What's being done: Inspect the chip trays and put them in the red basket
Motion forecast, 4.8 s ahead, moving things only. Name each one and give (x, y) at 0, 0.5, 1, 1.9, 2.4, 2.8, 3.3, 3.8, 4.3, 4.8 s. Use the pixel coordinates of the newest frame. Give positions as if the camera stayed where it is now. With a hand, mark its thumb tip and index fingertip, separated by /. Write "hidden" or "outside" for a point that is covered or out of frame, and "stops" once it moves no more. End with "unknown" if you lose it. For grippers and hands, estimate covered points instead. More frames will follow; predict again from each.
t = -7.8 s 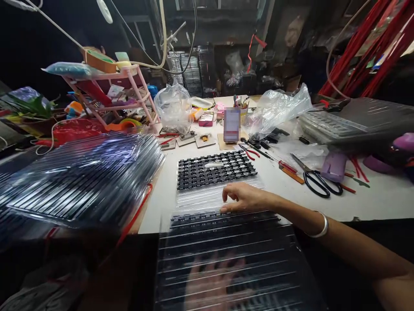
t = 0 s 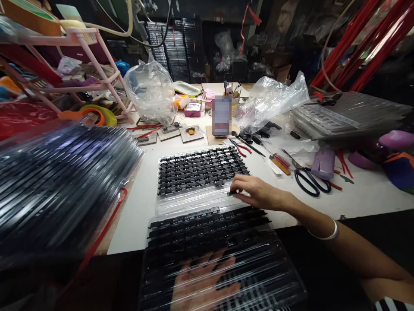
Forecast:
clear ribbed tray with black chips: (217, 263) (216, 259) (218, 264) (217, 266) (214, 263) (211, 261) (208, 259) (201, 261) (200, 264) (207, 263)
small black chip: (233, 193) (230, 181) hidden hidden hidden hidden hidden hidden hidden hidden
small black chip: hidden hidden hidden hidden hidden hidden hidden hidden (156, 184) (165, 187)
left hand: (182, 278)/(185, 254) (184, 281)/(191, 257) (154, 255)/(172, 244) (149, 263)/(165, 251) unknown
right hand: (191, 193)/(187, 193) (190, 179)/(185, 179) (193, 186)/(173, 183) (160, 190)/(162, 195) (162, 186)/(162, 190) (142, 216)/(145, 219) (143, 189)/(143, 193) (122, 218)/(125, 220) (114, 197)/(116, 200) (125, 194)/(123, 198)

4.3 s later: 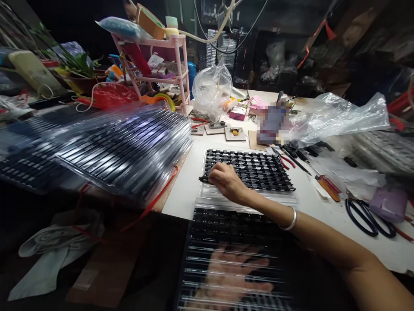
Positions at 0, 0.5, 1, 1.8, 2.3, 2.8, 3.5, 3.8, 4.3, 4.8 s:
clear ribbed tray with black chips: (245, 263) (249, 267) (255, 263) (246, 266) hidden hidden (257, 269) (256, 270) (257, 270) (264, 278)
small black chip: hidden hidden hidden hidden hidden hidden (218, 217) (219, 217) (234, 197) (244, 201)
right hand: (165, 179)/(165, 182) (172, 180)/(168, 183) (171, 209)/(171, 211) (171, 186)/(170, 191) unknown

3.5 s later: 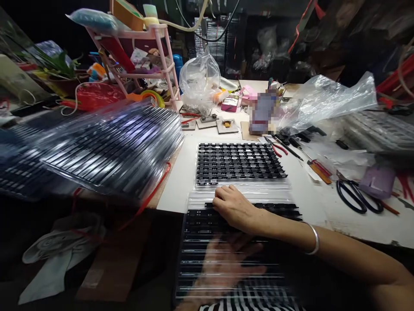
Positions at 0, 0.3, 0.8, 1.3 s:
clear ribbed tray with black chips: (246, 249) (245, 250) (246, 250) (253, 256)
small black chip: (210, 205) (211, 204) (226, 184) (234, 187)
right hand: (172, 203)/(174, 207) (176, 195)/(175, 201) (184, 178)/(185, 182) (203, 200)/(204, 202)

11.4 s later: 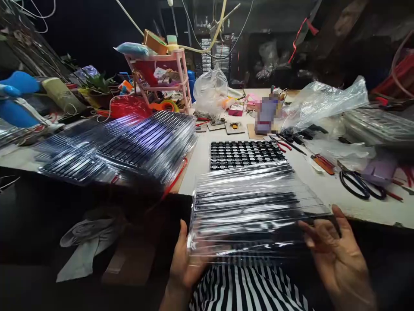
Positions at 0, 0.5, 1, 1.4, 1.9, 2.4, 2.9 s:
clear ribbed tray with black chips: (246, 220) (255, 231) (251, 239) (254, 244) (196, 229) (143, 270) (140, 215)
empty clear ribbed tray lid: (249, 212) (256, 227) (252, 234) (254, 239) (196, 225) (142, 268) (140, 213)
left hand: (143, 218)/(164, 210) (149, 206)/(163, 208) (165, 199)/(160, 200) (157, 195)/(159, 201) (89, 261)/(92, 244) outside (69, 285)/(71, 284)
right hand: (275, 222)/(290, 205) (294, 229)/(281, 220) (267, 212)/(256, 208) (278, 224)/(265, 221) (201, 233)/(196, 212) (108, 249)/(111, 247) (130, 230)/(132, 229)

